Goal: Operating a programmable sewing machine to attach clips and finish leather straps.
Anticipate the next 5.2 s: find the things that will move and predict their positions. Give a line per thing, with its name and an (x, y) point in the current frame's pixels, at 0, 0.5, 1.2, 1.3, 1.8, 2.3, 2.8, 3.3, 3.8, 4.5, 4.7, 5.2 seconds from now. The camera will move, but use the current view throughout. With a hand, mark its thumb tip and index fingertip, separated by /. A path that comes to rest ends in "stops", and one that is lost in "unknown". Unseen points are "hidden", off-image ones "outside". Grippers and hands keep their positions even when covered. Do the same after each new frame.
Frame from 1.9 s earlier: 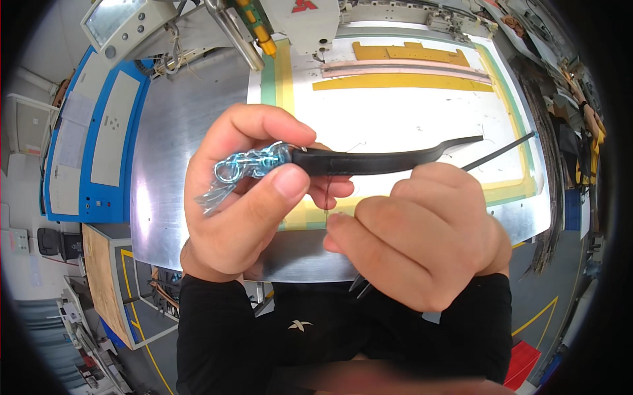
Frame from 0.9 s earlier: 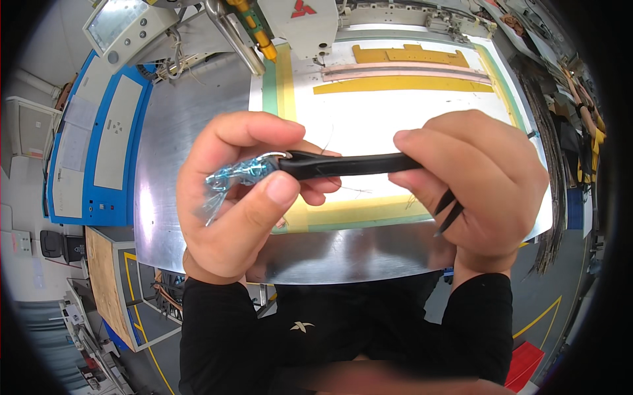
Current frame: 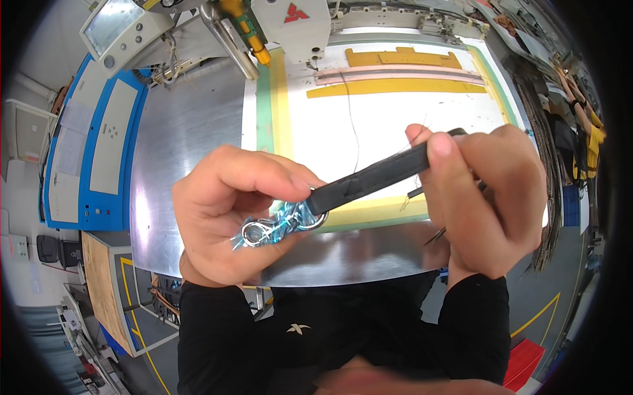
black leather strap with blue-wrapped metal clip: (401, 166) (371, 135) (454, 95) (456, 97) (484, 89) (479, 89) (428, 96) (415, 125) (439, 97) (439, 88) (449, 66) (463, 76)
black thread snips: (440, 233) (414, 192) (580, 150) (581, 152) (579, 207) (579, 230) (568, 117) (572, 176) (595, 166) hidden hidden hidden
left hand: (315, 232)/(289, 189) (255, 203)/(246, 158) (148, 160)/(146, 137) (147, 162)/(146, 136) (143, 117)/(143, 104) (145, 109)/(145, 97) (164, 128)/(164, 123) (113, 105)/(124, 103) (99, 114)/(108, 110) (100, 112)/(109, 110) (103, 111)/(112, 109) (110, 106)/(119, 105)
right hand: (436, 147)/(427, 147) (426, 124)/(417, 114) unknown

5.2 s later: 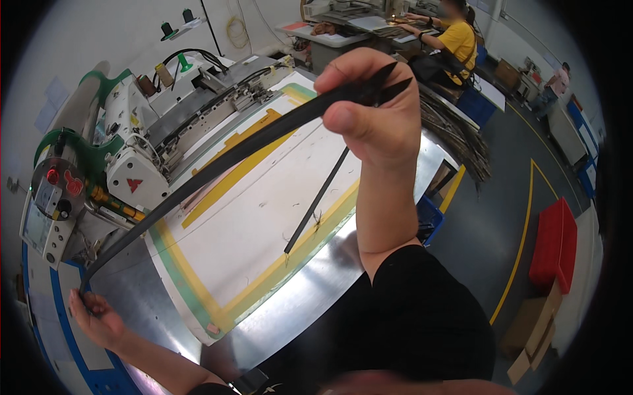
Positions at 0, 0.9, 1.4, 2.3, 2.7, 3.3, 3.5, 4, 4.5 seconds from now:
black leather strap with blue-wrapped metal clip: (218, 167) (177, 267) (176, 275) (176, 259) (179, 247) (177, 247) (175, 244) (175, 267) (176, 255)
black thread snips: (381, 89) (210, 250) (223, 256) (215, 273) (189, 275) (190, 274) (188, 274) (203, 262) (218, 305)
left hand: (69, 293)/(74, 290) (161, 312)/(156, 291) (170, 297)/(155, 277) (170, 300)/(155, 283) (175, 305)/(158, 291) stops
right hand: (325, 123)/(323, 72) (195, 288)/(176, 264) (199, 268)/(176, 262) (228, 291)/(193, 271) (207, 276)/(168, 261) (212, 273)/(172, 261) (208, 274)/(172, 260) (194, 272)/(169, 256) (202, 286)/(176, 279)

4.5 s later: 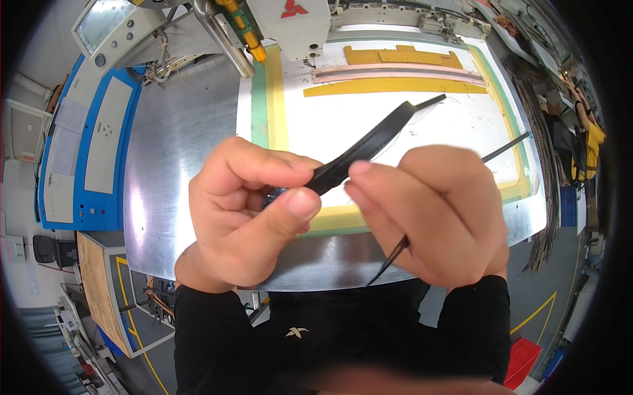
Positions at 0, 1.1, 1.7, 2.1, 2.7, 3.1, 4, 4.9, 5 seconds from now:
black leather strap with blue-wrapped metal clip: (376, 139) (379, 142) (368, 131) (365, 135) (375, 135) (373, 132) (363, 141) (365, 147) (365, 148)
black thread snips: (394, 255) (362, 251) (367, 297) (442, 177) (366, 184) (361, 182) (404, 176) (412, 180) (391, 186)
left hand: (303, 210)/(289, 178) (318, 211)/(302, 185) (283, 198)/(271, 166) (291, 207)/(272, 176) (293, 208)/(275, 175) (303, 216)/(279, 182) (297, 200)/(284, 168) (295, 209)/(280, 172) (300, 207)/(283, 170)
right hand: (360, 201)/(356, 178) (355, 200)/(345, 186) (324, 272)/(345, 219) (360, 246)/(419, 138) (360, 199)/(369, 172) (354, 198)/(366, 172) (371, 195)/(391, 149) (375, 189)/(403, 152) (364, 195)/(380, 157)

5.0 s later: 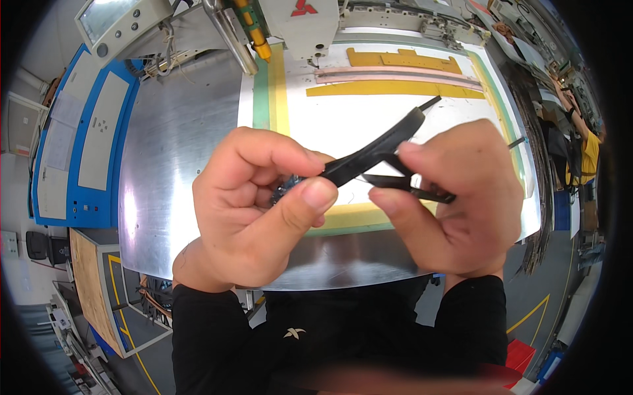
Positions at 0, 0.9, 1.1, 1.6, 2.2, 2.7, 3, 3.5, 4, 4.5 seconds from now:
black leather strap with blue-wrapped metal clip: (386, 143) (384, 98) (370, 94) (357, 73) (397, 67) (396, 67) (395, 65) (409, 75) (401, 76) (400, 76)
black thread snips: (408, 182) (405, 89) (391, 85) (358, 76) (353, 83) (356, 83) (354, 84) (409, 86) (451, 90) (489, 98)
left hand: (321, 200)/(303, 163) (324, 106)/(326, 101) (322, 98)/(325, 92) (312, 96)/(302, 80) (312, 88)/(316, 78) (309, 91)/(315, 79) (306, 91)/(313, 81) (300, 89)/(306, 81) stops
right hand: (379, 191)/(400, 152) (403, 90)/(403, 82) (361, 99)/(356, 91) (356, 77)/(341, 72) (355, 79)/(337, 78) (358, 82)/(341, 76) (356, 81)/(337, 75) (344, 95)/(348, 96) (462, 96)/(453, 85) (491, 100)/(489, 89)

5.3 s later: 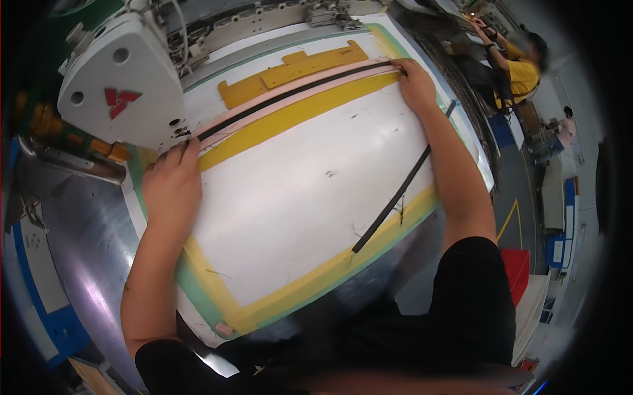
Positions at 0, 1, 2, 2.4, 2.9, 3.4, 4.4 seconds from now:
black leather strap with blue-wrapped metal clip: (295, 91) (296, 93) (275, 100) (273, 101) (273, 101) (272, 100) (279, 97)
black thread snips: (400, 69) (255, 119) (228, 153) (222, 159) (224, 165) (225, 167) (219, 168)
left hand: (189, 164)/(192, 139) (209, 165)/(195, 140) (215, 174)/(194, 145) (216, 172)/(196, 149) (212, 179)/(196, 160) (212, 180)/(197, 158) (204, 178)/(190, 164)
right hand: (405, 74)/(398, 62) (260, 117)/(237, 114) (233, 150)/(218, 142) (229, 154)/(205, 139) stops

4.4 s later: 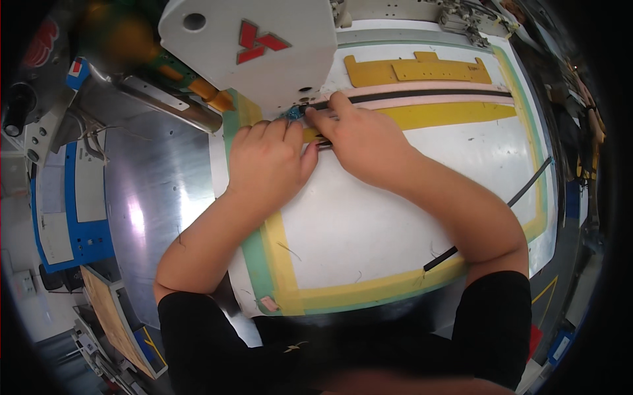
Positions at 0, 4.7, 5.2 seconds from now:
black thread snips: (324, 143) (302, 144) (327, 179)
left hand: (307, 149)/(296, 130) (136, 205)/(64, 159) (281, 127)/(276, 106)
right hand: (337, 137)/(318, 114) (321, 140)/(312, 121) (334, 165)/(335, 164)

